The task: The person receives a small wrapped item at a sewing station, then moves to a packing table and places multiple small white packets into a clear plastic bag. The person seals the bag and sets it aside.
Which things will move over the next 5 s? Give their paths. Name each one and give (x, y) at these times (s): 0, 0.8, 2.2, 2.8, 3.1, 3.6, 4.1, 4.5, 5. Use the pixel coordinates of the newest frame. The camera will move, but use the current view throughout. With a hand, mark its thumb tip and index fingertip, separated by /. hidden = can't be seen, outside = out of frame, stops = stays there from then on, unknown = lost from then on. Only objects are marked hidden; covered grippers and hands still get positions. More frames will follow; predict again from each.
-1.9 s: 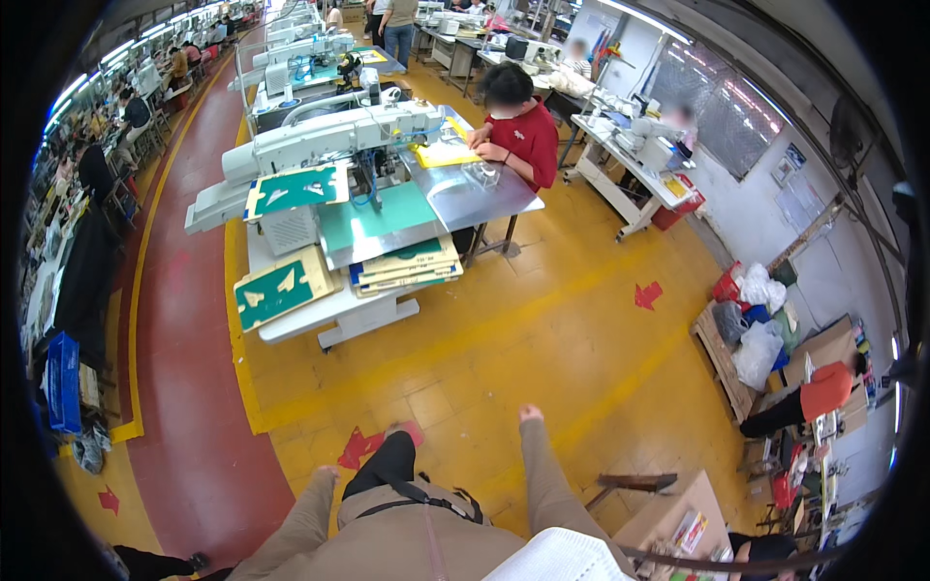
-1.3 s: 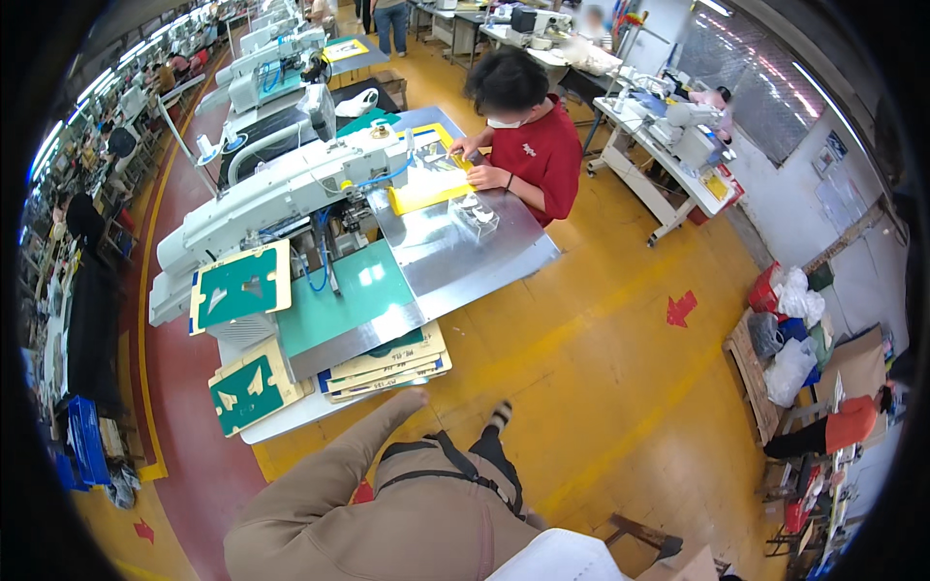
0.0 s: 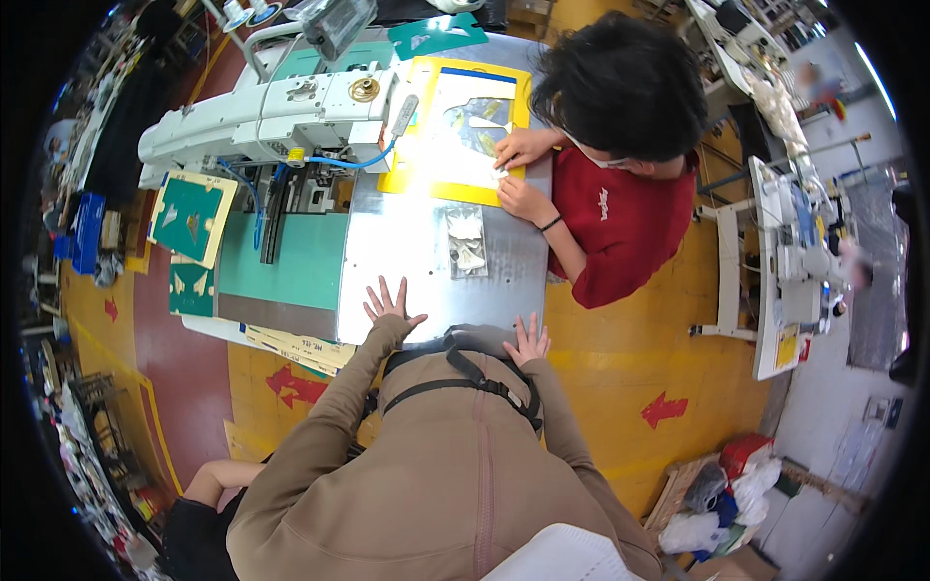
small clear plastic tray of pale cut pieces: (465, 241) (465, 241) (460, 301) (461, 301) (465, 298) (464, 298) (464, 294) (457, 300) (464, 269)
left hand: (427, 321)/(403, 279) (423, 324)/(397, 281) (443, 282)/(442, 274) (441, 275)/(441, 280) (445, 273)/(443, 286) (442, 275)/(443, 286) (447, 273)/(447, 283) (444, 276)/(444, 287) (447, 271)/(440, 256)
right hand: (503, 346)/(516, 318) (498, 329)/(510, 287) (492, 304)/(482, 280) (490, 283)/(479, 288) (493, 281)/(482, 284) (494, 283)/(484, 285) (497, 279)/(488, 276) (478, 294)/(458, 313) (497, 261)/(473, 267)

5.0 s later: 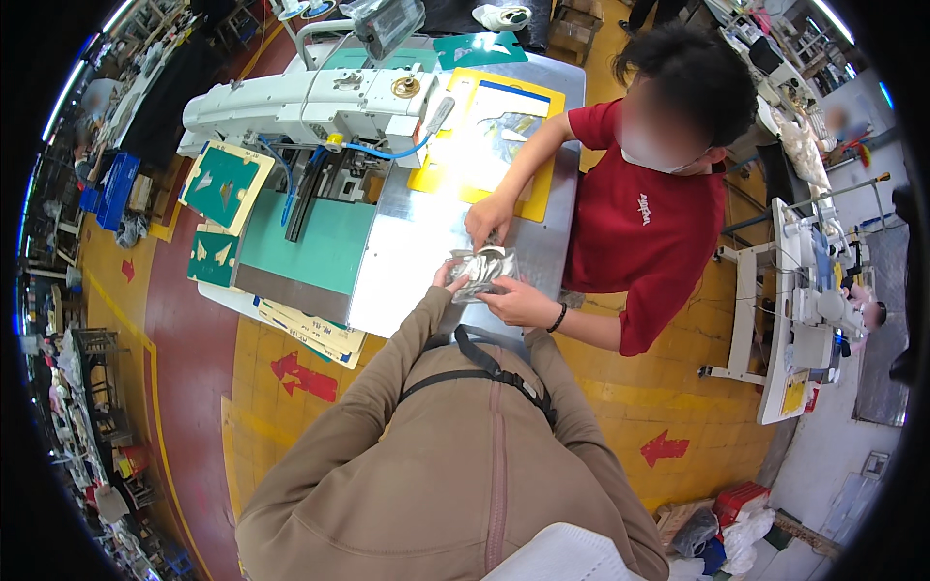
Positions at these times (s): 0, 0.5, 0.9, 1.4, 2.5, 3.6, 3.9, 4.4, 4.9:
small clear plastic tray of pale cut pieces: (481, 270) (484, 243) (484, 243) (484, 243) (473, 244) (447, 272) (455, 255) stops
left hand: (466, 277)/(461, 262) (458, 298)/(452, 271) (459, 324)/(464, 289) (462, 307)/(440, 263) (462, 271)/(440, 241) (443, 283)/(431, 283) (453, 283)/(423, 254) (459, 283)/(441, 253) (449, 292)/(402, 262)
right hand: (515, 273)/(491, 276) (509, 311)/(508, 294) (509, 310)/(507, 296) (509, 312)/(505, 298) (502, 305)/(503, 275) (484, 322)/(480, 296) unknown

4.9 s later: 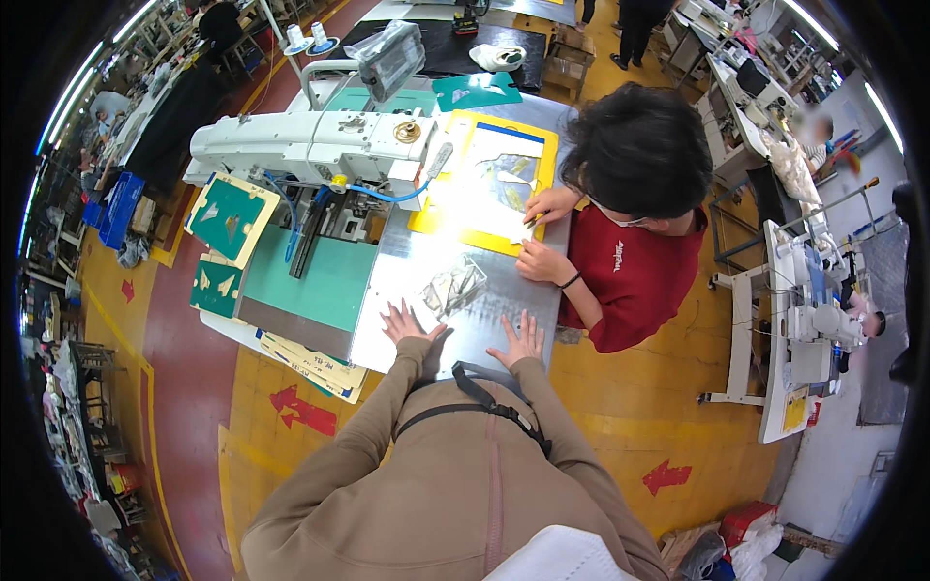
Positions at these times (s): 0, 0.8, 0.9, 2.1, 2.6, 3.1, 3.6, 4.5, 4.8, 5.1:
left hand: (447, 329)/(401, 299) (441, 351)/(401, 314) (442, 352)/(401, 315) unknown

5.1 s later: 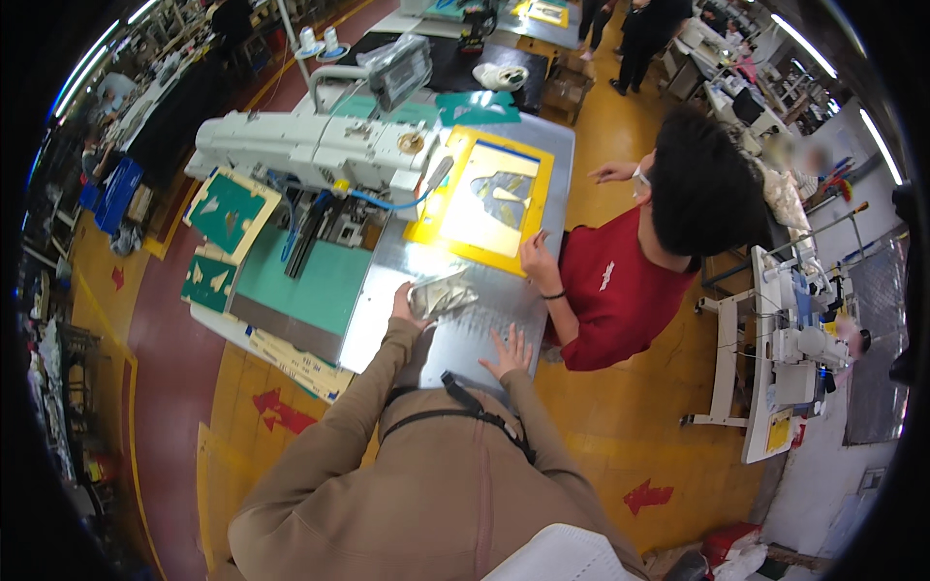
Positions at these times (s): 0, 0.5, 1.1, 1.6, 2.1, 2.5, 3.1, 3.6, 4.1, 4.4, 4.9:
left hand: (435, 319)/(412, 283) (441, 324)/(409, 291) (427, 365)/(392, 326) unknown

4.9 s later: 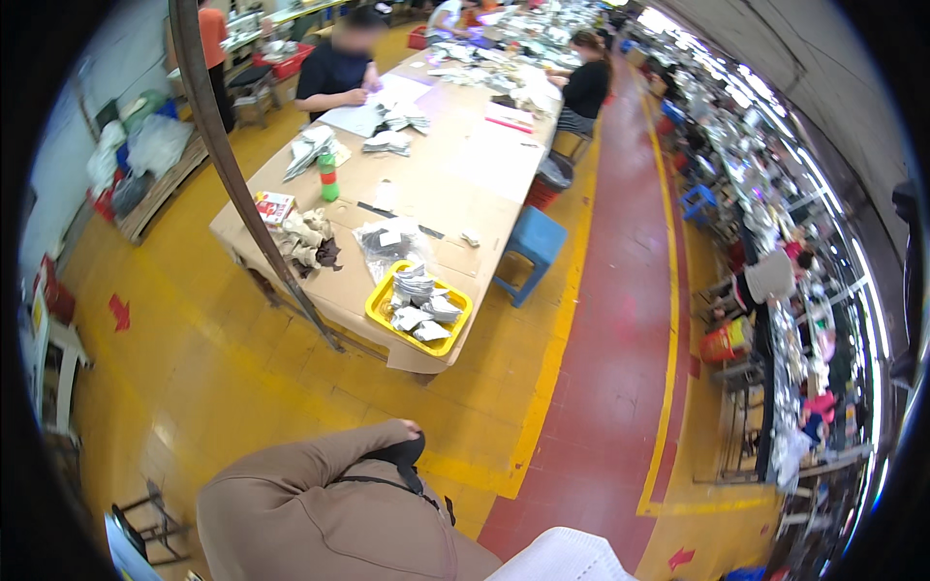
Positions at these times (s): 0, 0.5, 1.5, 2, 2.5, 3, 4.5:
small bundle of white labels: (471, 240) (471, 240) (455, 217) (469, 154) (480, 151) stops
left hand: (415, 438)/(416, 431) (497, 296)/(475, 289) (449, 239)/(438, 247) (465, 169)/(452, 173) (507, 169)/(489, 162) (481, 164)/(465, 157) (488, 164)/(477, 159)
right hand: (480, 513)/(475, 511) (556, 459)/(553, 461) (582, 214)/(577, 213) (553, 221)/(550, 223) (576, 187)/(573, 186) (557, 136)/(556, 133) (451, 84)/(452, 73)

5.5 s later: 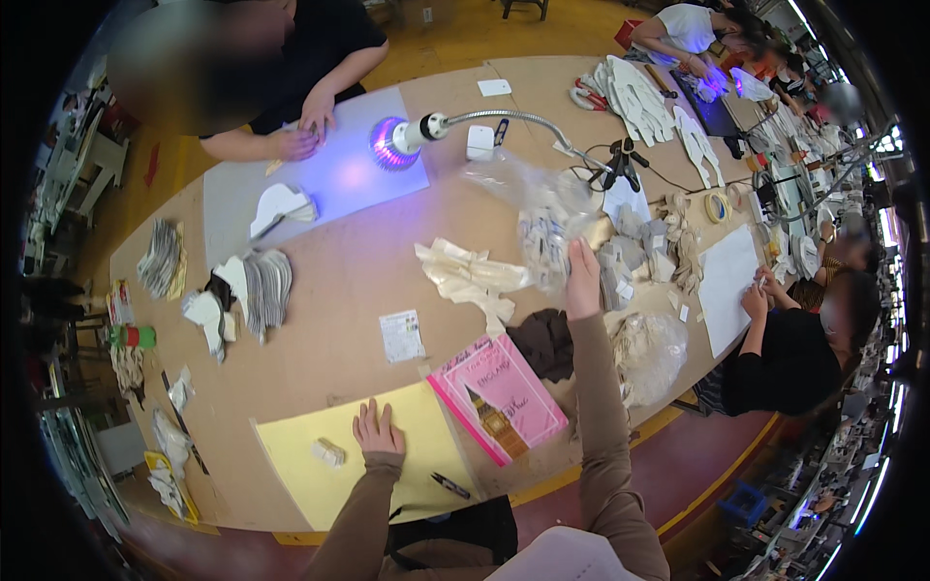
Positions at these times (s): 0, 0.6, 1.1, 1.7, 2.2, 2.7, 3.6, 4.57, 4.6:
large clear plastic bag: (541, 215) (413, 354) (391, 418) (382, 397) (391, 396) (429, 412) (292, 449) (241, 411) (240, 410)
heap of white printed label packets: (548, 247) (445, 387) (429, 425) (420, 399) (399, 407) (390, 431) (371, 489) (399, 416) (397, 417)
left hand: (391, 429)/(386, 408) (381, 429)/(345, 401) (359, 431)/(332, 406) (330, 418)/(334, 408) (367, 404)/(364, 380) (380, 400)/(380, 396) (285, 473)/(262, 438) (305, 395)/(272, 380) (301, 396)/(271, 381)
right hand: (572, 243)/(566, 230) (484, 382)/(453, 372) (435, 438)/(417, 430) (421, 430)/(431, 414) (402, 448)/(412, 425) (481, 487)/(479, 453) (355, 511)/(332, 496) (436, 425)/(430, 420) (435, 426)/(429, 420)

